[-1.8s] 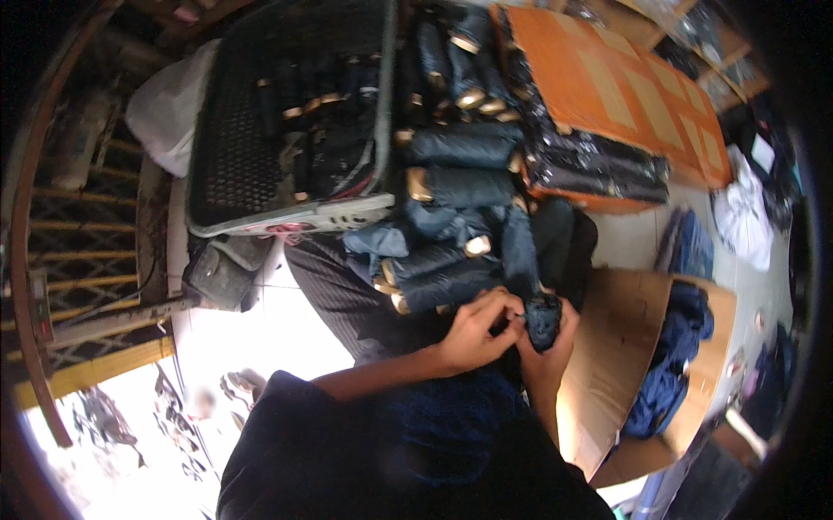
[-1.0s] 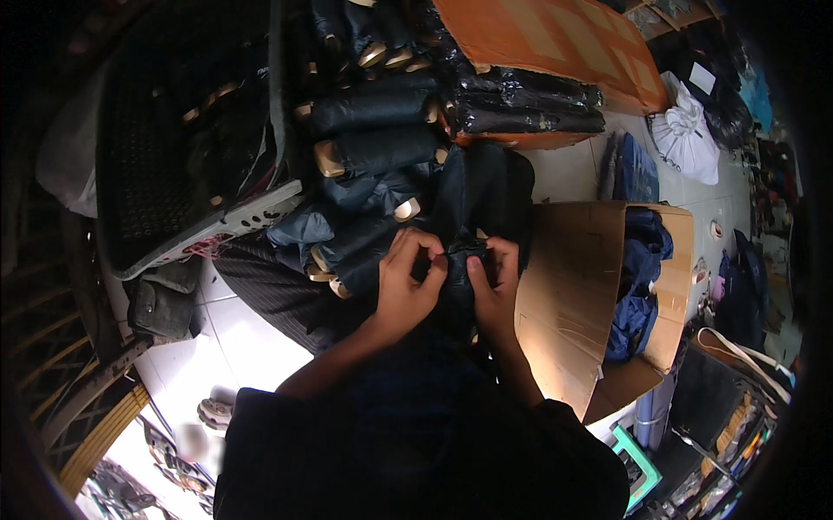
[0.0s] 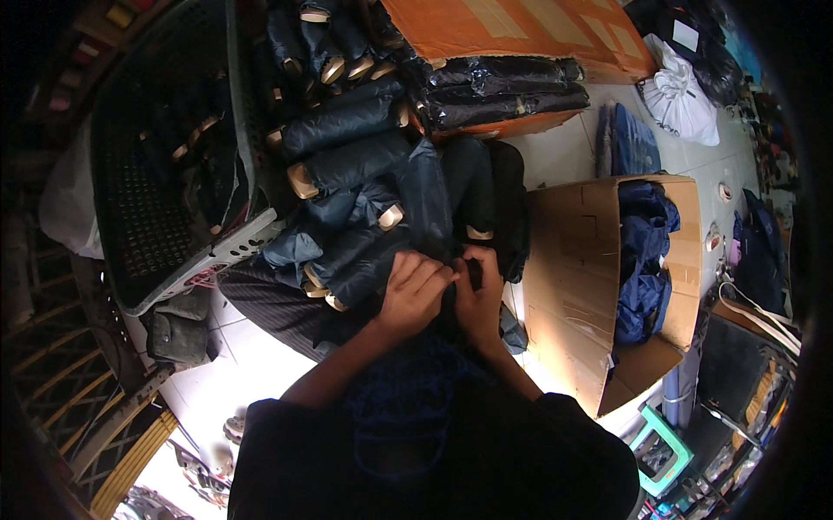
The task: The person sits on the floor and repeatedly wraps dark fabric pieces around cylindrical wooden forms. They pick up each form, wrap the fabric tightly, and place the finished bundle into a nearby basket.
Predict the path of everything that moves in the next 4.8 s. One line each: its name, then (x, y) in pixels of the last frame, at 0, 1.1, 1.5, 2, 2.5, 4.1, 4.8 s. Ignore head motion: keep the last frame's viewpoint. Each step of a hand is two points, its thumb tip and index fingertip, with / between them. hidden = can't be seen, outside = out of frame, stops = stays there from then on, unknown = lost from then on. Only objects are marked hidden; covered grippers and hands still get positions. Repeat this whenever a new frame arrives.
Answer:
folded dark umbrella with tan handle: (454, 289) (441, 282) (413, 288) (418, 289) (409, 298) (398, 293) (387, 238)
dark blue fabric umbrella sleeve: (426, 201) (408, 193) (359, 191) (357, 193) (355, 208) (346, 217) (322, 150)
left hand: (451, 275)/(449, 275) (432, 251)/(430, 239) (400, 262)/(410, 237) (396, 267)/(394, 241) (405, 289)/(407, 252) (390, 272)/(395, 252) (387, 207)/(383, 177)
right hand: (457, 263)/(464, 256) (436, 298)/(449, 253) (409, 301)/(420, 256) (409, 303)/(415, 264) (407, 315)/(411, 275) (404, 325)/(412, 269) (397, 281)/(426, 214)

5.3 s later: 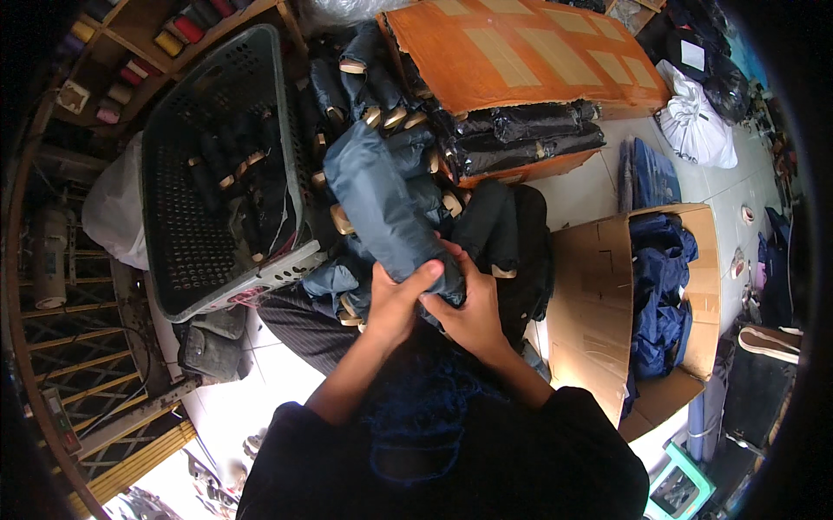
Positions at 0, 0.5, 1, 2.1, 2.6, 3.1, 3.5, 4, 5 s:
folded dark umbrella with tan handle: (414, 253) (409, 251) (410, 252) (385, 241) (377, 244) (377, 237) (393, 242) (410, 246) (398, 253)
dark blue fabric umbrella sleeve: (385, 211) (378, 210) (388, 216) (367, 222) (361, 227) (369, 230) (389, 236) (410, 246) (398, 253)
left hand: (436, 262)/(430, 237) (452, 271)/(441, 239) (452, 275)/(442, 247) (401, 241)/(399, 224) (398, 239)/(393, 232) (394, 228)/(401, 226) (422, 251)/(420, 249) (388, 279)/(379, 232) (466, 305)/(474, 286)
right hand: (426, 290)/(435, 243) (432, 267)/(430, 235) (428, 286)/(433, 250) (425, 276)/(442, 258) (421, 282)/(428, 288) (432, 318)/(418, 263) (417, 326)/(428, 264) (542, 284)/(549, 277) (564, 330)/(567, 330)

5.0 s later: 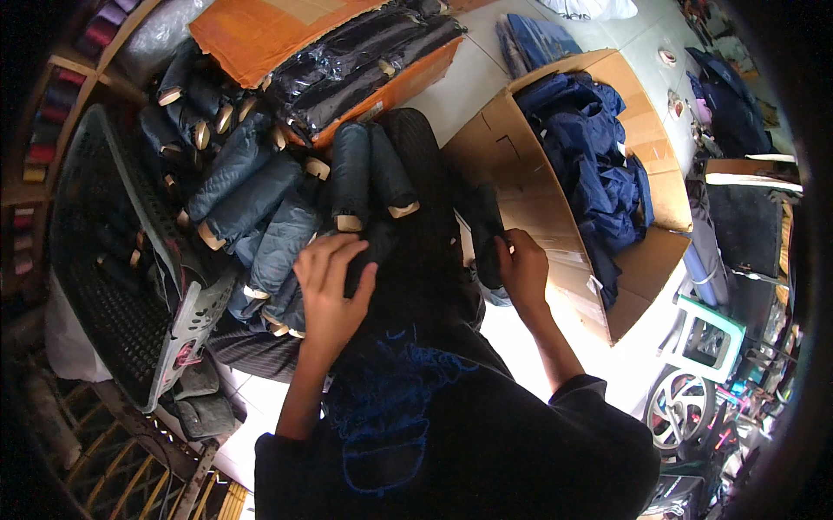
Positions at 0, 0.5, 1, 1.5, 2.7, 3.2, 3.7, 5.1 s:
dark blue fabric umbrella sleeve: (485, 234) (352, 252) (309, 273) (260, 218) (253, 270) (269, 238) (262, 254) (246, 255)
folded dark umbrella with tan handle: hidden hidden hidden hidden (316, 205) (376, 303) (376, 274) (340, 287)
left hand: (368, 266)/(362, 246) (367, 263)/(366, 255) (246, 266)/(235, 259) (111, 237)/(110, 232) (334, 292)/(309, 252) (287, 285)/(279, 279) (324, 280)/(317, 273) (306, 278)/(302, 275)
right hand: (502, 240)/(505, 239) (381, 303)/(367, 276) (346, 268)/(353, 259) (272, 202)/(283, 201) (385, 135)/(327, 134) (359, 283)/(342, 278) (366, 266)/(354, 238) (344, 291)/(311, 265)

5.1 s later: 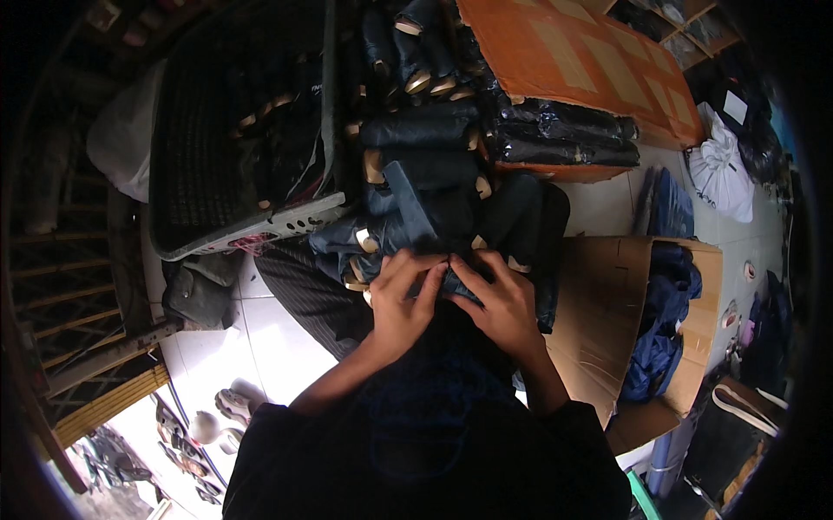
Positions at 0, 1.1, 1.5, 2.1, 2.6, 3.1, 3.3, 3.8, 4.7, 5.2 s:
dark blue fabric umbrella sleeve: (415, 212) (403, 225) (393, 227) (396, 201) (402, 205) (380, 204) (387, 217) (389, 204) (384, 202) (369, 195)
folded dark umbrella with tan handle: (462, 292) (447, 281) (448, 293) (441, 303) (439, 304) (430, 294) (434, 295) (424, 267) (408, 246) (397, 246)
left hand: (440, 266)/(439, 262) (422, 248)/(433, 238) (442, 274)/(433, 246) (442, 271)/(440, 242) (446, 273)/(442, 249) (423, 259)/(428, 217) (443, 264)/(440, 244) (425, 226)/(427, 213) (442, 263)/(431, 233) (415, 258)/(425, 215)
right hand: (455, 298)/(456, 261) (433, 299)/(453, 244) (425, 308)/(456, 244) (427, 306)/(443, 269) (432, 316)/(447, 267) (429, 308)/(441, 266) (430, 304)/(444, 255) (417, 301)/(429, 258) (423, 287)/(438, 240) (432, 286)/(406, 268)

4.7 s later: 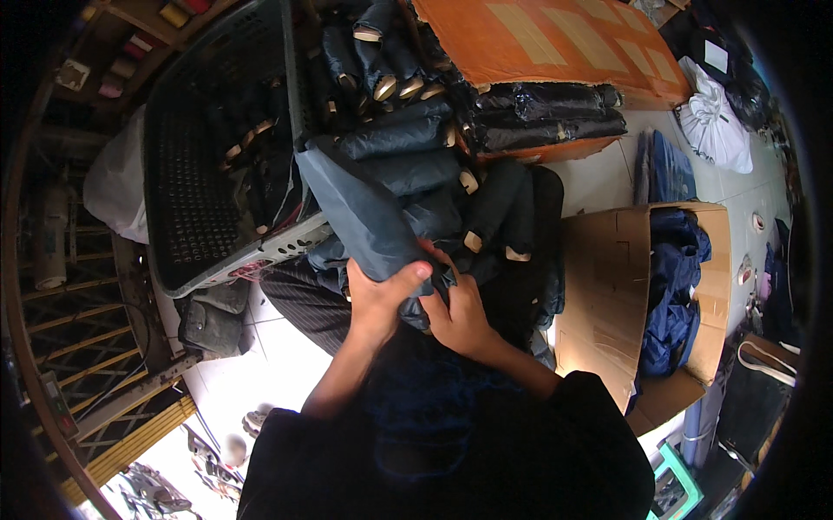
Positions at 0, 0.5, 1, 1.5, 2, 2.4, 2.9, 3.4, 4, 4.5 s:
dark blue fabric umbrella sleeve: (364, 214) (347, 210) (359, 229) (359, 214) (381, 201) (401, 214) stops
folded dark umbrella with tan handle: (394, 253) (382, 256) (383, 254) (374, 236) (380, 208) (401, 214) stops
dark blue fabric umbrella sleeve: hidden hidden hidden hidden hidden hidden (567, 280) (437, 241) (389, 208) (390, 200)
left hand: (426, 267)/(414, 238) (394, 268)/(403, 222) (435, 289)/(424, 249) (400, 246)/(394, 210) (396, 244)/(368, 208) (390, 236)/(381, 210) (438, 280)/(438, 266) (414, 272)/(405, 256) (244, 113)/(218, 123) (279, 100)/(249, 105)
right hand: (415, 292)/(425, 243) (422, 291)/(398, 274) (420, 289)/(417, 258) (412, 289)/(401, 259) (511, 248)/(517, 241) (541, 288)/(550, 280) (570, 285)/(572, 284) (462, 216)/(477, 222) (440, 224)/(425, 227) (428, 212)/(421, 206)

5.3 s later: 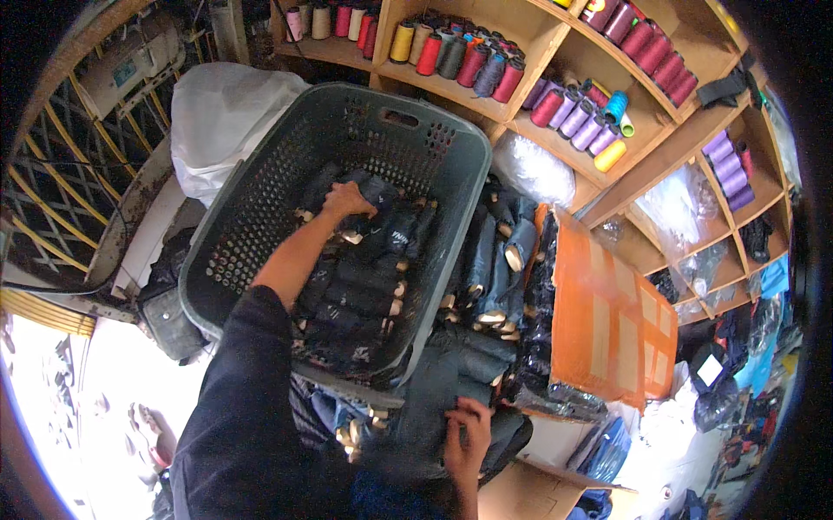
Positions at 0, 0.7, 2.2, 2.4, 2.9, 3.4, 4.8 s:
dark blue fabric umbrella sleeve: (429, 396) (543, 430) (430, 454) (435, 461) (481, 466) (491, 460) (504, 441)
folded dark umbrella with tan handle: hidden hidden (519, 369) (520, 438) (466, 514) (473, 517) (478, 498)
folded dark umbrella with tan handle: (341, 198) (509, 328) (469, 348) stops
folded dark umbrella with tan handle: (367, 208) (503, 378) (486, 399) stops
left hand: (369, 217)/(351, 193) (468, 395)/(490, 341) (394, 477)/(409, 467) (402, 478)/(422, 468) (459, 490)/(472, 473) (457, 482)/(459, 479) (471, 503)/(475, 503)
right hand: (450, 420)/(453, 414) (556, 436)/(564, 428) (511, 364)/(546, 357) (539, 430)/(540, 404) outside/(474, 480) outside/(480, 490) (456, 499)/(491, 482)

